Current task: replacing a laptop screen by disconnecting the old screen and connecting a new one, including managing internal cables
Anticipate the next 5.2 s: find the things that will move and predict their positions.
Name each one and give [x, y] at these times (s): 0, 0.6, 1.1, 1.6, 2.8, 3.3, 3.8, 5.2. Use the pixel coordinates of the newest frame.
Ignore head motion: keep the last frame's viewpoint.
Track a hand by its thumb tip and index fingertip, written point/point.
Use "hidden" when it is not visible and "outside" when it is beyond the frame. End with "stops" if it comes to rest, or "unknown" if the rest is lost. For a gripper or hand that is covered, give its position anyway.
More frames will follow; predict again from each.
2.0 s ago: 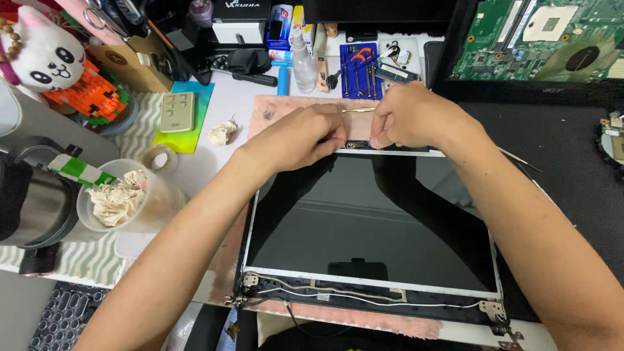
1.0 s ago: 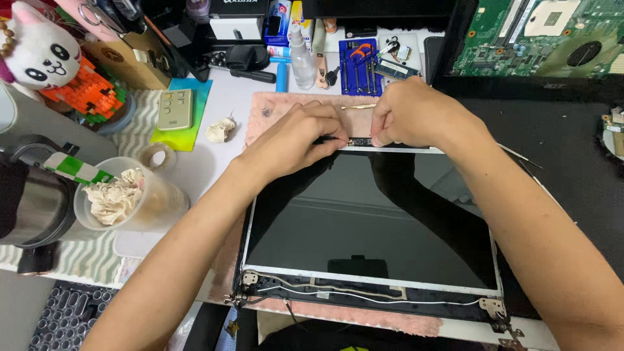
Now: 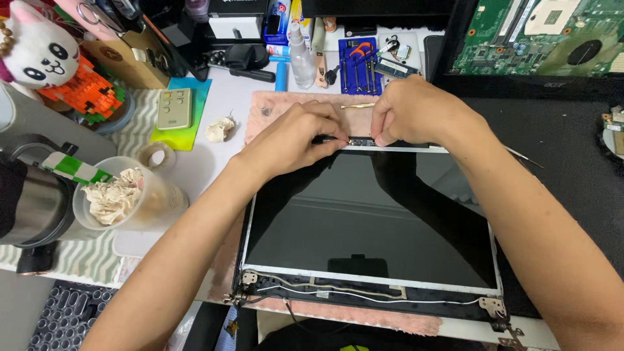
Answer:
left hand: [345, 148]/[341, 148] [342, 150]/[343, 149] [340, 151]/[339, 151] [340, 150]/[345, 149] [341, 149]/[338, 147] [343, 149]/[339, 142] [344, 145]/[339, 133] [352, 148]/[330, 130]
right hand: [383, 144]/[377, 138] [382, 142]/[378, 136] [387, 143]/[379, 136] [372, 142]/[372, 133] [368, 141]/[365, 136] stops

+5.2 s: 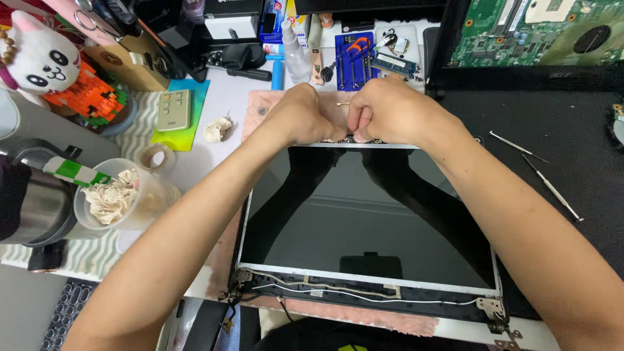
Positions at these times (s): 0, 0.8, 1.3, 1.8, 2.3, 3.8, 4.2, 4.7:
left hand: [344, 144]/[324, 126] [336, 142]/[331, 132] [329, 143]/[322, 129] [327, 142]/[330, 138] [332, 143]/[321, 125] [257, 212]/[263, 204] [202, 276]/[229, 262] [213, 305]/[247, 271]
right hand: [357, 139]/[353, 132] [358, 139]/[353, 133] [357, 139]/[352, 132] [358, 141]/[353, 133] [357, 140]/[352, 134] [372, 121]/[356, 127] [416, 215]/[410, 204] [460, 311]/[444, 291]

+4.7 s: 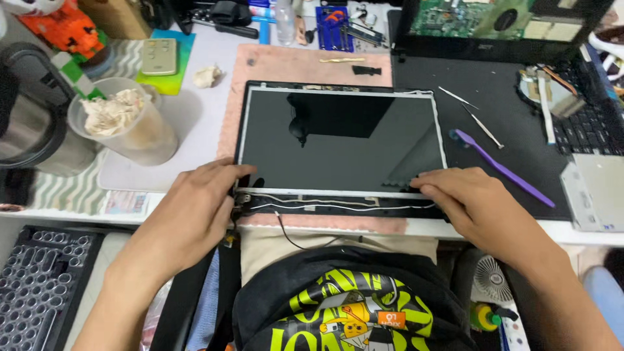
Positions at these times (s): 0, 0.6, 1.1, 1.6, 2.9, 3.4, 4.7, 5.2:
thin white antenna wire: [339, 207] [359, 206] [360, 206] [358, 207] [357, 210] [355, 210] [322, 204] [324, 204]
left hand: [226, 199]/[255, 174] [348, 204]/[349, 200] [349, 197]/[344, 195] [352, 193]/[345, 193] [353, 205]/[349, 206] [348, 204]/[347, 206] [308, 192]/[300, 198] [306, 194]/[306, 194]
right hand: [425, 194]/[412, 188] [397, 213]/[375, 202] [385, 215]/[377, 201] [380, 217]/[373, 200] [381, 228]/[365, 203] [386, 219]/[361, 202] [343, 212]/[330, 199] [332, 200]/[328, 197]

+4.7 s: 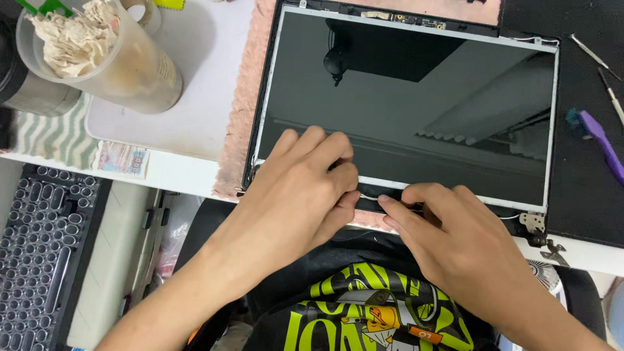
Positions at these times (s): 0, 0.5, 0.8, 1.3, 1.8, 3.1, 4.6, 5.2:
thin white antenna wire: [369, 198] [372, 198] [372, 197] [366, 197] [371, 194] [364, 199] [337, 197] [337, 197]
gray display cable with yellow connector: hidden hidden hidden [374, 187] hidden [337, 189] [320, 182] [316, 185]
left hand: [356, 190]/[343, 196] [354, 194]/[353, 194] [355, 193]/[356, 195] [318, 195]/[360, 195] [341, 194]/[344, 204] [310, 192]/[311, 195] [311, 183]/[304, 189] [308, 176]/[299, 187]
right hand: [399, 219]/[384, 201] [387, 201]/[382, 195] [389, 202]/[388, 202] [393, 202]/[386, 206] [406, 201]/[383, 196] [357, 201]/[355, 190] [353, 207]/[326, 185] [346, 202]/[327, 185]

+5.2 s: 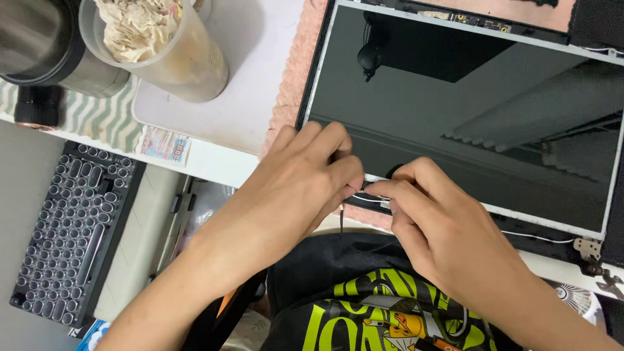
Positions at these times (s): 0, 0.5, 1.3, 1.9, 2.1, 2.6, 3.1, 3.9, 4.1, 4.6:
thin white antenna wire: [382, 202] [361, 198] [386, 200] [386, 200] [386, 200] [338, 189] [332, 187] [332, 189] [333, 189] [325, 187]
gray display cable with yellow connector: [363, 189] [363, 190] [369, 193] [343, 182] [338, 180] [314, 169] [317, 201] [316, 205] [317, 203] [319, 200]
left hand: [358, 180]/[346, 190] [359, 183]/[339, 199] [358, 193]/[364, 190] [314, 165]/[322, 160] [296, 159]/[302, 154] [320, 181]/[324, 185] [306, 177]/[313, 186] [304, 171]/[302, 192] [317, 185]/[317, 190] [313, 145]/[310, 159]
right hand: [392, 210]/[372, 190] [389, 212]/[380, 206] [397, 207]/[384, 194] [405, 202]/[393, 191] [394, 204]/[384, 190] [365, 220]/[346, 192] [350, 197]/[336, 178] [351, 194]/[336, 183] [354, 193]/[339, 184] [360, 200]/[339, 185]

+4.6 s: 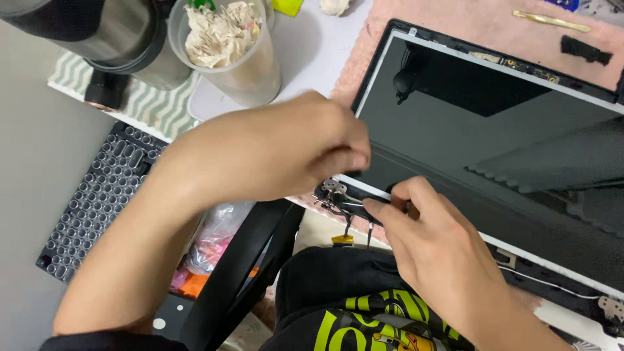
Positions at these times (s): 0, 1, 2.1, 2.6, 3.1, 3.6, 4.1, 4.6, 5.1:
thin white antenna wire: [357, 205] [348, 213] [547, 299] [344, 210] [353, 208] [352, 205] [518, 274] stops
gray display cable with yellow connector: [348, 215] [338, 217] [339, 224] [337, 227] [347, 224] [362, 218] [344, 233] [339, 222] [328, 209]
left hand: [357, 166]/[351, 178] [353, 233]/[343, 239] [351, 256]/[336, 263] [344, 256]/[343, 249] [348, 239]/[352, 251] [387, 255]/[370, 233] [364, 266]/[352, 273] [337, 244]/[340, 236] [310, 170]/[303, 183]
right hand: [388, 223]/[369, 205] [361, 210]/[354, 199] [360, 208]/[376, 220] [362, 217]/[355, 205] [373, 220]/[367, 211] [389, 223]/[365, 210] [376, 223]/[351, 208] [374, 222]/[351, 214] [382, 232]/[349, 206]

